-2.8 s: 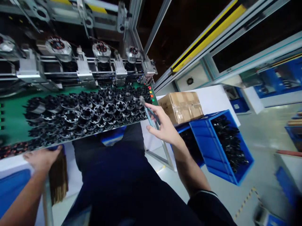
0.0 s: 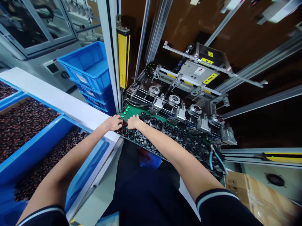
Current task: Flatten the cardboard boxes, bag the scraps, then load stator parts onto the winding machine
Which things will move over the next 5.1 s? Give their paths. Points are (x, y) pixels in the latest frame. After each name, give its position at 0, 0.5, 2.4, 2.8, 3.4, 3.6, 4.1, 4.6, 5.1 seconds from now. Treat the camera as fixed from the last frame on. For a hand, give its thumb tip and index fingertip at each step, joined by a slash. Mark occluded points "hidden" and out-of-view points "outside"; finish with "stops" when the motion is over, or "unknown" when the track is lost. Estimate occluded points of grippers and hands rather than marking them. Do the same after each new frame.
copper-wound stator: (195, 109) (195, 109) (129, 114) (123, 117) hidden hidden hidden hidden hidden
copper-wound stator: (217, 119) (217, 119) (189, 104) (134, 108) hidden hidden hidden hidden hidden
black and silver unwound stator: hidden hidden hidden hidden (142, 119) (146, 119) (153, 97) (157, 98) (182, 108)
black and silver unwound stator: hidden hidden hidden hidden (150, 119) (154, 121) (191, 106) (187, 111) (208, 118)
left hand: (121, 125)/(122, 125) (126, 122)/(127, 121) (131, 116)/(127, 117) (125, 120)/(124, 120) (143, 122)/(142, 116) (148, 122)/(147, 118) (159, 101)/(154, 94) (162, 102)/(159, 95) (189, 109)/(181, 103)
right hand: (129, 127)/(129, 125) (152, 136)/(147, 128) (191, 107)/(189, 108) (135, 112)/(133, 111) (155, 120)/(155, 119) (154, 125)/(154, 124) (184, 110)/(188, 103) (183, 112)/(186, 107) (212, 115)/(202, 114)

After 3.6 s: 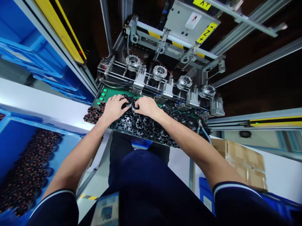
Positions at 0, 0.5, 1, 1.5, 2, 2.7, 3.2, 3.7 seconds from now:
black and silver unwound stator: (126, 104) (127, 74) (136, 75) (162, 87) (181, 119) (143, 71) (138, 73) (127, 108)
black and silver unwound stator: (135, 105) (177, 81) (172, 86) (197, 96) (224, 128) (187, 76) (180, 75) (163, 66)
left hand: (128, 107)/(128, 102) (135, 79)/(128, 68) (142, 79)/(137, 70) (171, 87)/(161, 78) (197, 124)/(185, 108) (151, 78)/(145, 68) (143, 80)/(140, 70) (132, 113)/(126, 103)
right hand: (136, 109)/(136, 109) (167, 87)/(173, 77) (168, 88)/(171, 82) (202, 93)/(189, 90) (253, 129)/(202, 110) (179, 82)/(183, 72) (174, 77)/(179, 74) (156, 71)/(161, 61)

